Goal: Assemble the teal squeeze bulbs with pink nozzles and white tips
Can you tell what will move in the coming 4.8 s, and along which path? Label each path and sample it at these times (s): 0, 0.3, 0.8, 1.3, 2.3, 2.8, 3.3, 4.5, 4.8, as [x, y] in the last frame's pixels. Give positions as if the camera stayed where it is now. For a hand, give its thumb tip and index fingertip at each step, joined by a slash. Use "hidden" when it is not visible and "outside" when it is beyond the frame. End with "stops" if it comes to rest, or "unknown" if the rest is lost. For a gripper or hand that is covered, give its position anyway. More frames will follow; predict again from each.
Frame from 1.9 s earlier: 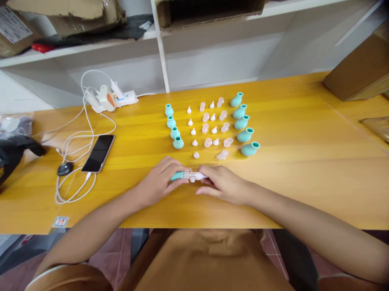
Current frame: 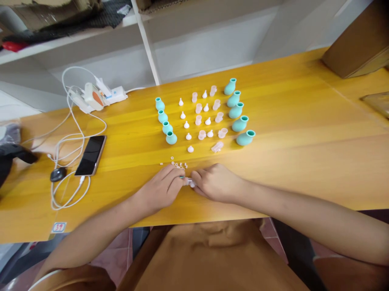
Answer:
teal squeeze bulb: [182, 179] [181, 183] hidden hidden [173, 175] [186, 167] [256, 64] [247, 74] [247, 74]
pink nozzle with white tip: [190, 182] [191, 182] [190, 184] [190, 185] [190, 176] [202, 156] [266, 45] [256, 57] [256, 57]
left hand: [184, 184]/[183, 188] [184, 182]/[183, 186] [186, 184]/[184, 189] [186, 186]/[183, 189] [176, 175]/[179, 165] [178, 178]/[166, 151] [175, 181]/[189, 182] [177, 183]/[185, 187] [168, 169]/[178, 171]
right hand: [194, 181]/[199, 182] [191, 182]/[198, 182] [192, 183]/[198, 183] [192, 181]/[200, 185] [201, 173]/[210, 180] [209, 141]/[221, 154] [266, 39]/[281, 44] [270, 25]/[283, 26] outside

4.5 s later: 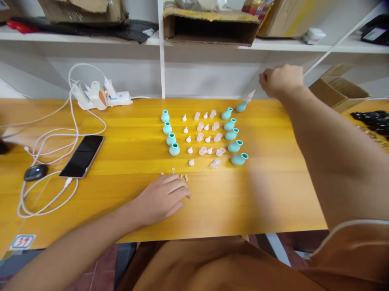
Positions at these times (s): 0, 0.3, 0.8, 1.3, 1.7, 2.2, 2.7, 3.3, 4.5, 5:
white cone tip: [191, 162] [191, 162] [191, 162] [191, 162] [191, 162] [190, 170] [188, 179] [190, 179] stops
left hand: [180, 194]/[187, 198] [172, 179]/[182, 181] [165, 173]/[175, 170] [170, 173]/[176, 168] [170, 169]/[172, 166] [175, 172]/[174, 172] [184, 183]/[182, 183] [185, 184]/[188, 182] stops
right hand: [262, 76]/[269, 78] [307, 47]/[298, 36] [198, 160]/[198, 153] [196, 164]/[193, 159] [195, 163]/[192, 160] [194, 171]/[194, 170] [193, 179]/[190, 178] [193, 180]/[191, 179] [193, 185]/[191, 182] [193, 184]/[190, 183]

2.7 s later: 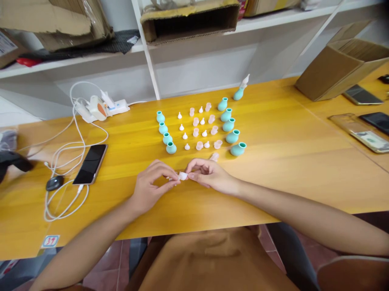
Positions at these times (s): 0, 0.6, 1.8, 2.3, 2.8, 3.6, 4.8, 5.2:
white cone tip: [183, 175] [184, 176] [183, 178] [183, 179] [194, 182] [198, 181] stops
translucent pink nozzle: [215, 157] [215, 157] [215, 157] [215, 157] [215, 157] [213, 159] [203, 162] [191, 178]
left hand: [179, 180]/[178, 180] [180, 181]/[182, 179] [179, 182]/[182, 181] [180, 182]/[182, 179] [169, 173]/[174, 171] [174, 175]/[178, 174] [165, 174]/[169, 173] [176, 184]/[177, 186]
right hand: [188, 175]/[187, 174] [188, 177]/[188, 176] [188, 181]/[188, 179] [188, 180]/[187, 179] [200, 181]/[200, 182] [215, 157]/[212, 159] [206, 165]/[201, 164] [193, 183]/[192, 176]

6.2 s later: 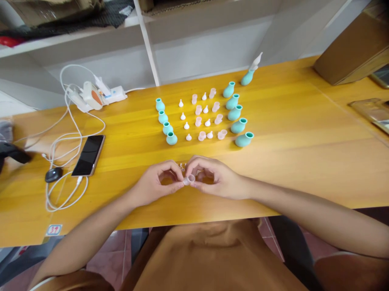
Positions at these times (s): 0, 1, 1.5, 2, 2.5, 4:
white cone tip: [199, 173] [199, 173] [199, 173] [199, 173] [199, 173] [199, 181]
translucent pink nozzle: [189, 179] [189, 181] [190, 180] [188, 176] [176, 170] [185, 179]
left hand: [186, 184]/[181, 182] [182, 184]/[182, 184] [186, 184]/[183, 183] [185, 188]/[184, 174] [175, 175]/[175, 167] [187, 184]/[185, 179]
right hand: [191, 185]/[189, 180] [190, 187]/[190, 180] [190, 187]/[191, 179] [192, 183]/[192, 172] [209, 156]/[210, 162] [195, 174]/[204, 184]

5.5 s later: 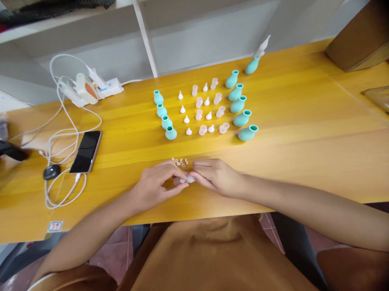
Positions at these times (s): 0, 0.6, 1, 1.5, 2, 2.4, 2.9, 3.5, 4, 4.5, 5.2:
white cone tip: [191, 179] [191, 182] [191, 181] [193, 175] [192, 175] [191, 176] [190, 179] [193, 176] [192, 175] [193, 170] [200, 155]
translucent pink nozzle: [181, 180] [180, 182] [180, 182] [182, 177] [182, 178] [182, 180] [182, 180] [182, 181] [182, 181] [182, 174] [189, 157]
teal squeeze bulb: [171, 133] [171, 133] [171, 133] [171, 133] [171, 133] [171, 133] [171, 133] [171, 133] [171, 133] [171, 133] [162, 152]
left hand: [187, 184]/[189, 181] [188, 187]/[189, 186] [187, 187]/[189, 184] [188, 182]/[186, 178] [187, 182]/[191, 178] [186, 184]/[192, 179] [186, 187]/[191, 185] [189, 185]/[192, 182] [187, 187]/[188, 171] [169, 150]/[175, 134] [168, 157]/[163, 152]
right hand: [190, 176]/[197, 183] [190, 179]/[195, 185] [191, 179]/[195, 184] [193, 166]/[203, 178] [193, 168]/[201, 180] [191, 170]/[199, 180] [191, 174]/[199, 184] [193, 168]/[203, 181] [191, 164]/[202, 177] [191, 159]/[206, 171] [201, 143]/[213, 160]

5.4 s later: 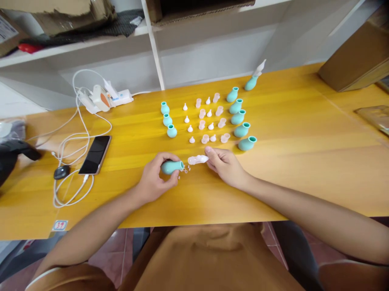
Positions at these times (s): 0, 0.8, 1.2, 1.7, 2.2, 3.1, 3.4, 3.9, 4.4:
white cone tip: [204, 158] [199, 167] [199, 169] [202, 177] [201, 183] [200, 183] [200, 187] [201, 170] [280, 136]
translucent pink nozzle: [194, 160] [190, 170] [189, 170] [193, 176] [193, 180] [193, 182] [194, 185] [194, 173] [261, 142]
teal squeeze bulb: [171, 167] [174, 173] [174, 172] [177, 175] [180, 179] [179, 180] [181, 184] [179, 177] [232, 152]
left hand: [177, 170]/[175, 161] [183, 175]/[181, 167] [184, 174]/[182, 167] [188, 179]/[186, 171] [191, 184]/[189, 177] [193, 187]/[189, 178] [194, 192]/[190, 183] [185, 183]/[187, 168] [182, 179]/[187, 174]
right hand: [206, 148]/[216, 165] [200, 155]/[213, 170] [201, 160]/[213, 174] [193, 189]/[203, 181] [192, 186]/[203, 181] [192, 191]/[200, 183] [192, 194]/[201, 186] [202, 163]/[210, 175] [297, 110]/[298, 141]

